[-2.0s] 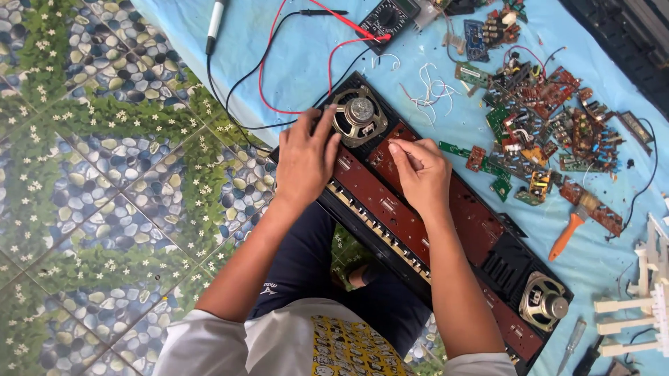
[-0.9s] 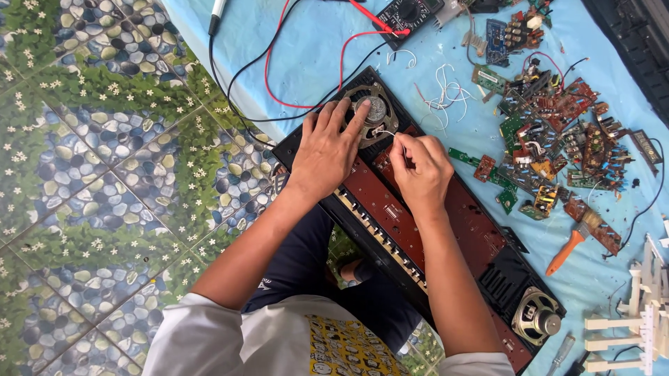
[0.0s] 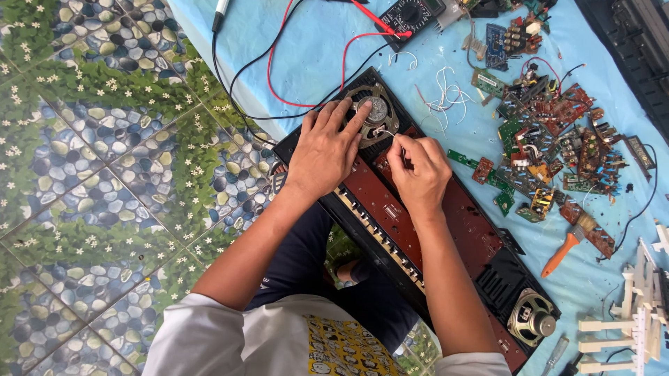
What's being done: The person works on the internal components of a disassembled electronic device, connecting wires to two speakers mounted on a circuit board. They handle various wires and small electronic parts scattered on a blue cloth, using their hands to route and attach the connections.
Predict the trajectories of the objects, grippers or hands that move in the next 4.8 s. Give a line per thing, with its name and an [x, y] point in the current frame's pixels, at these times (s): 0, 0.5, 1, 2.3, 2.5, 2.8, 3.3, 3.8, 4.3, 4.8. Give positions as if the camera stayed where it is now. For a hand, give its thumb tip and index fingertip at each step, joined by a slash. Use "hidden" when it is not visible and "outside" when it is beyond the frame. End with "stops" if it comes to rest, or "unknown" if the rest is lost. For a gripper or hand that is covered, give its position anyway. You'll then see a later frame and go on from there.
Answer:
long thin white wire: [388, 133] [389, 133] [385, 137] hidden hidden hidden [411, 209] stops
left hand: [358, 135]/[369, 102] [359, 135]/[369, 103] [358, 135]/[368, 103] [360, 146]/[379, 126] [361, 149]/[380, 131] [381, 152]/[377, 137] [375, 160]/[380, 133] [377, 158]/[385, 132] stops
right hand: [400, 140]/[397, 139] [401, 142]/[397, 141] [394, 144]/[391, 144] [380, 151]/[378, 145] [382, 154]/[380, 143] [384, 157]/[387, 135] [513, 274]/[526, 262] [504, 303]/[520, 295] [497, 299]/[494, 290] [486, 300]/[484, 297]

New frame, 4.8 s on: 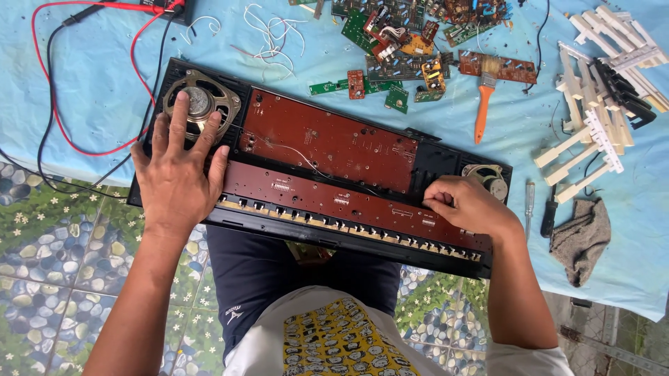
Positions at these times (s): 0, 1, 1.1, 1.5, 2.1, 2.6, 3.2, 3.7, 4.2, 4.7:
long thin white wire: [315, 168] [335, 157] [338, 153] [348, 153] [345, 154] [343, 153] [343, 154] [343, 155] [361, 136] [369, 134]
left hand: [226, 146]/[219, 116] [226, 148]/[219, 117] [226, 150]/[217, 117] [227, 150]/[217, 116] [226, 149]/[218, 117] [227, 148]/[217, 116] [227, 148]/[217, 115] [227, 149]/[217, 116] [226, 149]/[215, 116] [216, 151]/[208, 123]
right hand: [428, 202]/[426, 200] [446, 195]/[438, 190] [462, 191]/[457, 186] [474, 186]/[471, 182] [475, 188]/[472, 184] [477, 187]/[475, 189] [478, 189]/[474, 186] [478, 189]/[474, 187] [482, 190]/[478, 190] [470, 194]/[470, 194]

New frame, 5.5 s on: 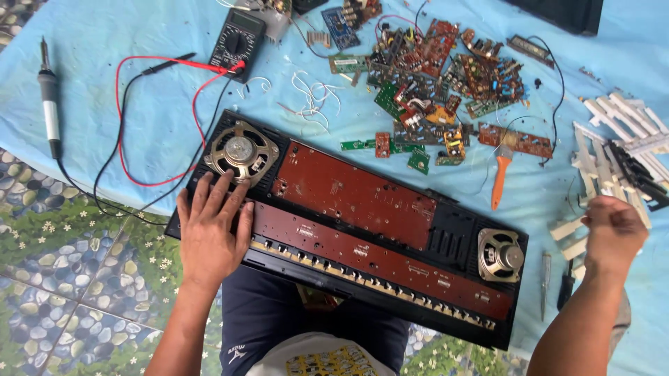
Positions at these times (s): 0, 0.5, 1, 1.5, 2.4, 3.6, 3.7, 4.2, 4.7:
right hand: [599, 202]/[598, 199] [413, 51]/[417, 31] outside outside outside outside [340, 4]/[338, 6] outside outside

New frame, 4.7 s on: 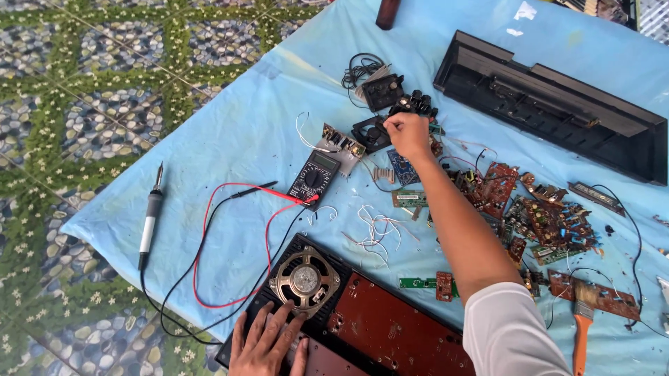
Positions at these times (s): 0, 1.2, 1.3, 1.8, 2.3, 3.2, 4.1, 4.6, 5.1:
long thin white wire: hidden hidden hidden hidden hidden hidden [539, 312] [667, 338] outside
long thin black wire: hidden [454, 166] [456, 170] [364, 219] stops
short white wire: hidden hidden hidden [469, 148] [440, 147] [480, 223] [479, 254] stops
left hand: [307, 338]/[304, 310] [307, 342]/[307, 316] [309, 344]/[306, 317] [308, 346]/[306, 319] [306, 333]/[305, 309] [285, 323]/[288, 301] [297, 328]/[296, 306] [312, 339]/[314, 317] [313, 339]/[315, 317]
right hand: [384, 123]/[384, 123] [461, 198]/[461, 194] [463, 215]/[460, 210] [426, 207]/[419, 206] [450, 146]/[443, 149] [523, 238]/[512, 231] [554, 297]/[569, 279] [576, 296]/[575, 297] outside

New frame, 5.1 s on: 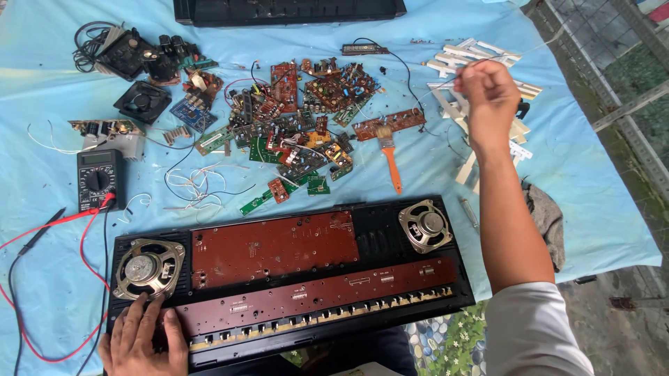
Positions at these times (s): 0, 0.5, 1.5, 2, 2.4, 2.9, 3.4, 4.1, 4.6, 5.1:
long thin white wire: [502, 57] [461, 131] [374, 289] [355, 282] [311, 296] [300, 282] hidden hidden hidden hidden
short black wire: [522, 177] [522, 177] [522, 177] [522, 177] [522, 177] [522, 177] [522, 177] [512, 173] [509, 160] [557, 145]
white plastic three-key section: [494, 161] [494, 161] [494, 161] [494, 161] [494, 161] [494, 161] [500, 161] [509, 160] [456, 149] [457, 147]
left hand: [168, 310]/[160, 294] [168, 311]/[157, 294] [318, 334]/[299, 286] [255, 324]/outside unknown
right hand: [465, 70]/[468, 71] [563, 105]/[566, 104] [404, 264]/[402, 262] [430, 255]/[427, 258] [417, 254]/[417, 260] [426, 239]/[423, 239] [501, 128]/[501, 130] [538, 174]/[533, 168] [504, 184]/[504, 179] [571, 165]/[568, 169]

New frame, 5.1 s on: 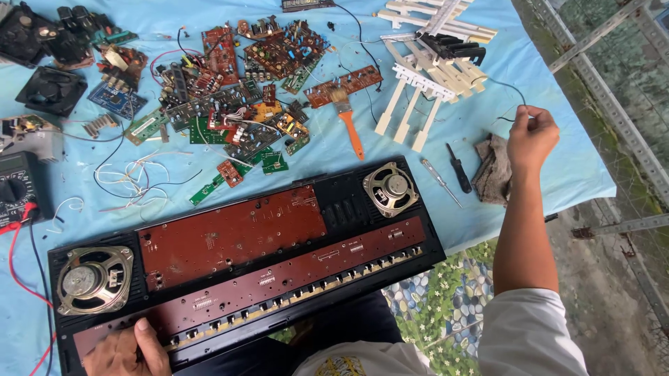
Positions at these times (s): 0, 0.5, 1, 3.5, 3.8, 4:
short black wire: [510, 88] [498, 92] [474, 95] [447, 115] stops
left hand: [134, 319]/[140, 347] [136, 320]/[142, 349] [138, 321]/[143, 350] [141, 314]/[139, 323] [139, 324]/[137, 326] [74, 355]/[64, 349]
right hand: [524, 107]/[521, 112] [522, 116]/[520, 121] [502, 118]/[498, 124] [462, 202]/[466, 191] [453, 199]/[455, 195] [413, 216]/[413, 204]

